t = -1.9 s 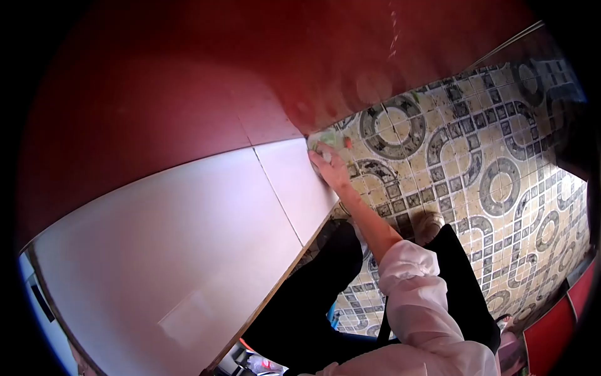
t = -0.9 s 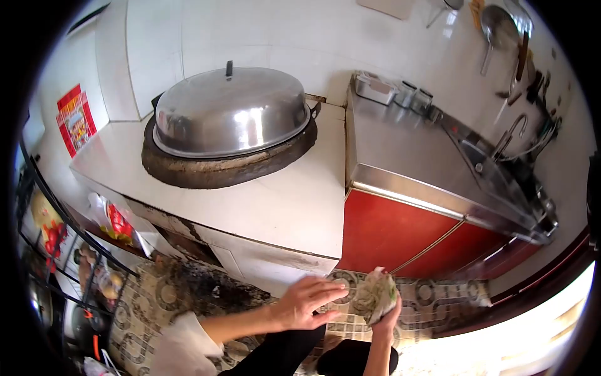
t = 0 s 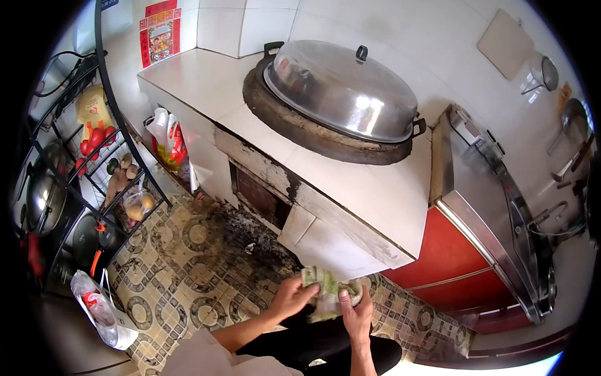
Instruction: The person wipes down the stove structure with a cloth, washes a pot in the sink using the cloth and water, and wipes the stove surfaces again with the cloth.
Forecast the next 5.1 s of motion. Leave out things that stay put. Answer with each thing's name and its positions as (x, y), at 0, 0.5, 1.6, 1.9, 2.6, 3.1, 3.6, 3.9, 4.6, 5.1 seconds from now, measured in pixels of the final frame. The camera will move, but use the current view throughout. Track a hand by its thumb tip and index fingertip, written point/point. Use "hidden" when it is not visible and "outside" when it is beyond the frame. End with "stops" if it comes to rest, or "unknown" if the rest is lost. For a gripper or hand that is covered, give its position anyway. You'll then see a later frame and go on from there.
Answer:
green and white cloth: (328, 291) (324, 296) (353, 243) (300, 200) (371, 276) (364, 241) (316, 214) (355, 237) (225, 157) (234, 153)
left hand: (318, 289)/(320, 285) (298, 270)/(304, 264) (363, 243)/(363, 242) (306, 200)/(304, 195) (361, 276)/(373, 271) (373, 249)/(368, 241) (332, 217)/(314, 200) (363, 236)/(356, 222) (215, 132)/(205, 133) (229, 131)/(212, 142)
right hand: (342, 291)/(351, 283) (340, 296)/(340, 283) (420, 229)/(424, 217) (420, 227)/(421, 217) (418, 228)/(423, 218) (419, 227)/(422, 217) (419, 228)/(425, 216) (419, 228)/(425, 216) (419, 226)/(419, 216) (418, 226)/(416, 216)

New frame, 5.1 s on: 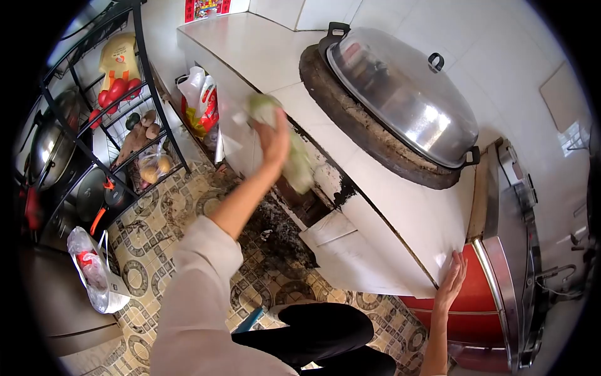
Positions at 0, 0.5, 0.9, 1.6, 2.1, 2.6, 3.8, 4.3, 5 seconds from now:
green and white cloth: (280, 136) (278, 150) (339, 247) (290, 143) (325, 167) (377, 274) (318, 253) (353, 239) (363, 260)
left hand: (281, 110)/(255, 118) (285, 126)/(282, 142) (357, 238)/(349, 228) (280, 119)/(273, 120) (337, 172)/(330, 163) (379, 280)/(382, 273) (316, 240)/(309, 242) (359, 237)/(353, 236) (372, 267)/(371, 264)

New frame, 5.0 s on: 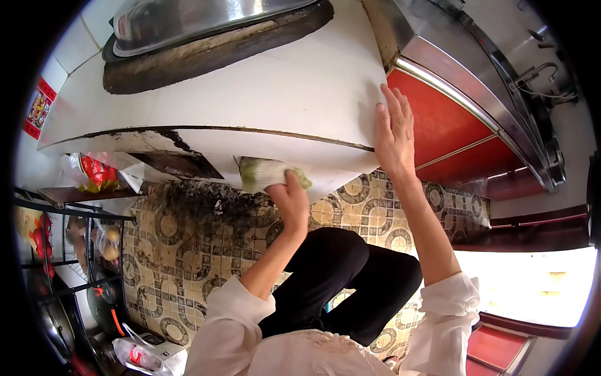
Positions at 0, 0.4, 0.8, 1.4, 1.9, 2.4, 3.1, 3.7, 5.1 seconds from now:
green and white cloth: (270, 175) (303, 184) (308, 191) (276, 194) (333, 204) (355, 185) (295, 197) (248, 190) (250, 195)
left hand: (286, 175)/(285, 172) (319, 192)/(322, 177) (322, 199)/(323, 195) (260, 194)/(266, 185) (330, 191)/(322, 187) (331, 175)/(340, 170) (281, 185)/(283, 184) (240, 181)/(239, 175) (240, 182)/(245, 181)

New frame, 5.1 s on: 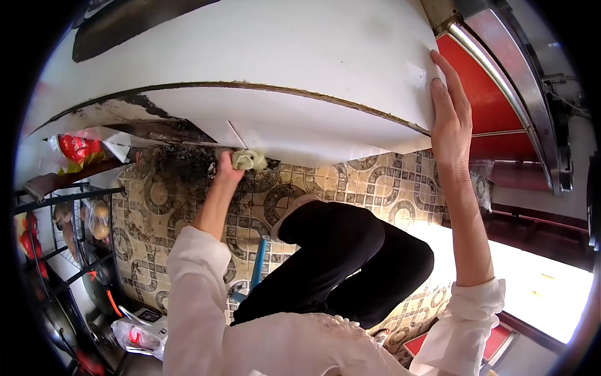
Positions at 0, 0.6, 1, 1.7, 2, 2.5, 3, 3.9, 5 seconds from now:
green and white cloth: (248, 160) (322, 171) (308, 170) (316, 169) (290, 173) (294, 167) (313, 166) (243, 144) hidden
left hand: (236, 145)/(243, 144) (308, 159)/(317, 156) (298, 158)/(305, 155) (302, 156)/(309, 153) (270, 158)/(282, 151) (277, 151)/(289, 145) (296, 153)/(308, 145) (222, 131)/(240, 121) (289, 153)/(300, 153)
right hand: (440, 82)/(438, 57) (440, 84)/(438, 57) (441, 85)/(437, 61) (442, 85)/(443, 62) (459, 93)/(455, 79) (355, 159)/(370, 153) (352, 161)/(369, 152) (447, 148)/(453, 120) (428, 157)/(426, 98)

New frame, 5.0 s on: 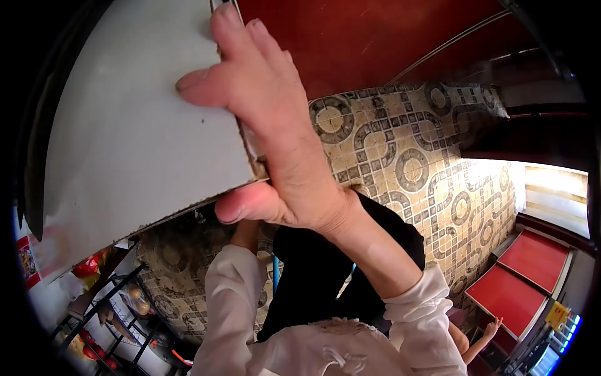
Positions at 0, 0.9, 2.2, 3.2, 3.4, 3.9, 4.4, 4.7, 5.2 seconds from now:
green and white cloth: hidden (246, 203) hidden (240, 156) (371, 151) (367, 155) (328, 136) stops
left hand: (244, 173)/(256, 167) (237, 180)/(249, 172) (262, 168)/(272, 160) (244, 134)/(271, 121) (350, 134)/(362, 127) (357, 135)/(365, 128) (310, 121)/(320, 114) (311, 122)/(317, 115) (313, 120)/(322, 113)
right hand: (220, 246)/(184, 100) (223, 252)/(194, 113) (220, 237)/(194, 93) (439, 167)/(436, 169) (450, 172)/(443, 179) (466, 190)/(452, 196) (468, 196)/(465, 198) (466, 189)/(460, 192) (470, 192)/(460, 200)

